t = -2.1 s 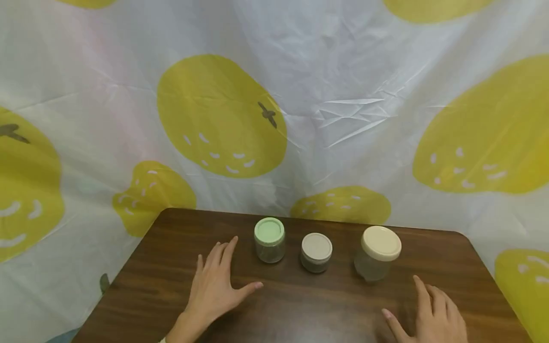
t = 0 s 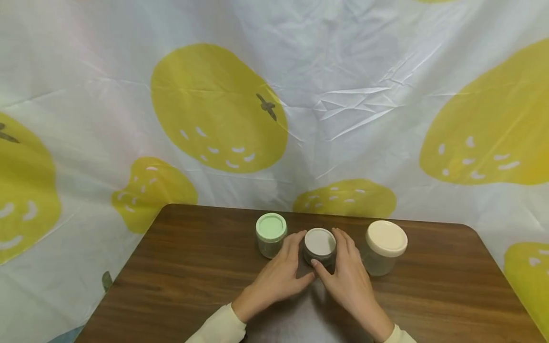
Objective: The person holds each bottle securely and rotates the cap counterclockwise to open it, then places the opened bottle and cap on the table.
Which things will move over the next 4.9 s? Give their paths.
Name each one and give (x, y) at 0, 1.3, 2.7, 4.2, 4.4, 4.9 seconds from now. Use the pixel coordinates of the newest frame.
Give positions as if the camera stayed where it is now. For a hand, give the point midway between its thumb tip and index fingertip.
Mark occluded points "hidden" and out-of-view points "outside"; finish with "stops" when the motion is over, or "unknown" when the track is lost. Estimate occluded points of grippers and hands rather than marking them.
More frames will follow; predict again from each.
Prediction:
small clear glass jar: (319, 255) (321, 256) (330, 321) (328, 326) stops
gray-white screw lid: (320, 242) (324, 243) (345, 315) (343, 321) stops
left hand: (311, 247) (318, 245) (341, 303) (339, 310) stops
right hand: (324, 240) (326, 235) (341, 303) (332, 302) (332, 304) (331, 310)

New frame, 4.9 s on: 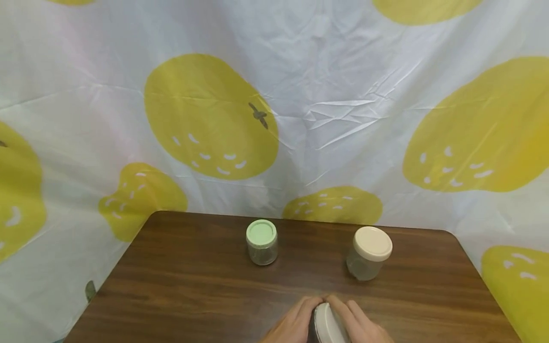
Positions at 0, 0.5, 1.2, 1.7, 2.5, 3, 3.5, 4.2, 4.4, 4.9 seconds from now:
left hand: (332, 315) (332, 314) (329, 312) (324, 310) stops
right hand: (321, 313) (321, 302) (328, 311) (321, 302) (316, 306) (321, 308) (335, 295) (329, 316) (325, 315) (323, 306)

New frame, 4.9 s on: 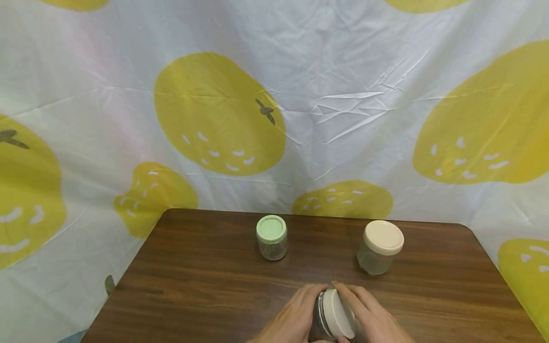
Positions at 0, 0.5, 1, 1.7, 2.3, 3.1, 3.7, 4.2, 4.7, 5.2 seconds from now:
small clear glass jar: (319, 319) (318, 318) (318, 317) (320, 317) (317, 312) (318, 309) (315, 301) (316, 292) (314, 283) (315, 268)
gray-white screw lid: (338, 313) (337, 312) (338, 311) (338, 309) (337, 306) (338, 306) (345, 300) stops
left hand: (334, 303) (332, 302) (332, 303) (334, 303) (330, 298) (330, 297) (324, 288) (322, 280) (318, 271) (319, 259)
right hand: (334, 299) (332, 299) (341, 291) (334, 293) (329, 296) (330, 294) (337, 291) (339, 292) (338, 297) (342, 295)

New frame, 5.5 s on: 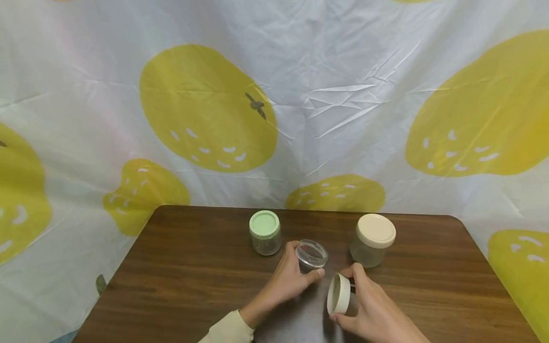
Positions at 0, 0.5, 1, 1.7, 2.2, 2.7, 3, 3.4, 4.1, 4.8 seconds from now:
small clear glass jar: (310, 259) (313, 253) (314, 249) stops
gray-white screw lid: (339, 295) (333, 287) (326, 285) (319, 278) (318, 279) (316, 283) stops
left hand: (314, 252) (316, 246) (317, 242) (319, 241) (317, 239) (317, 241) (316, 242) (316, 243) (328, 229) (353, 225)
right hand: (335, 288) (330, 281) (324, 278) (319, 273) (321, 276) (321, 281) (321, 282) (323, 283) (353, 275) (385, 245)

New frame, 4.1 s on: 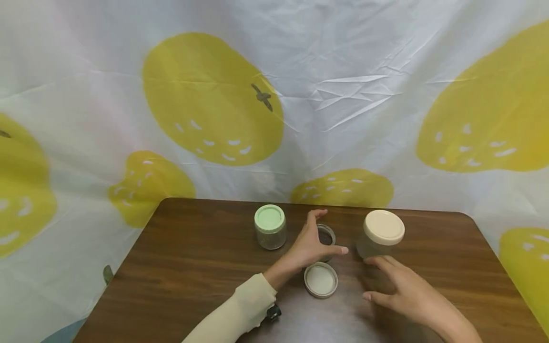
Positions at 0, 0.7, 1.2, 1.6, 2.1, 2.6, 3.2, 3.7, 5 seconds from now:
large ribbed jar with cream lid: (380, 236) (380, 236) (380, 236) (381, 237) (380, 237) (384, 236) (371, 243) (345, 265) (328, 274)
left hand: (334, 225) (360, 222) (371, 234) (371, 236) (373, 235) (375, 231) (363, 239) (342, 260) (326, 269)
right hand: (359, 272) (394, 243) (393, 231) (387, 226) (381, 228) (384, 226) (374, 238) (353, 261) (338, 254)

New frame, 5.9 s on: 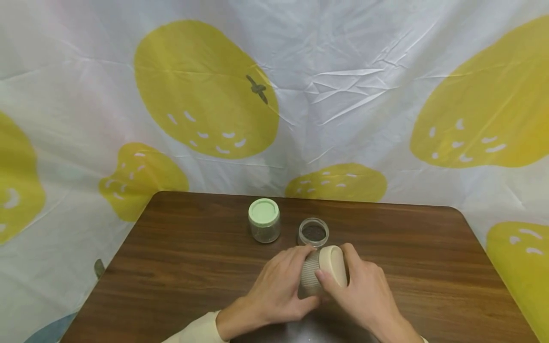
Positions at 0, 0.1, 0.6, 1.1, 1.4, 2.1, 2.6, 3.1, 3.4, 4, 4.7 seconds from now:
left hand: (320, 267) (321, 267) (324, 268) (326, 270) stops

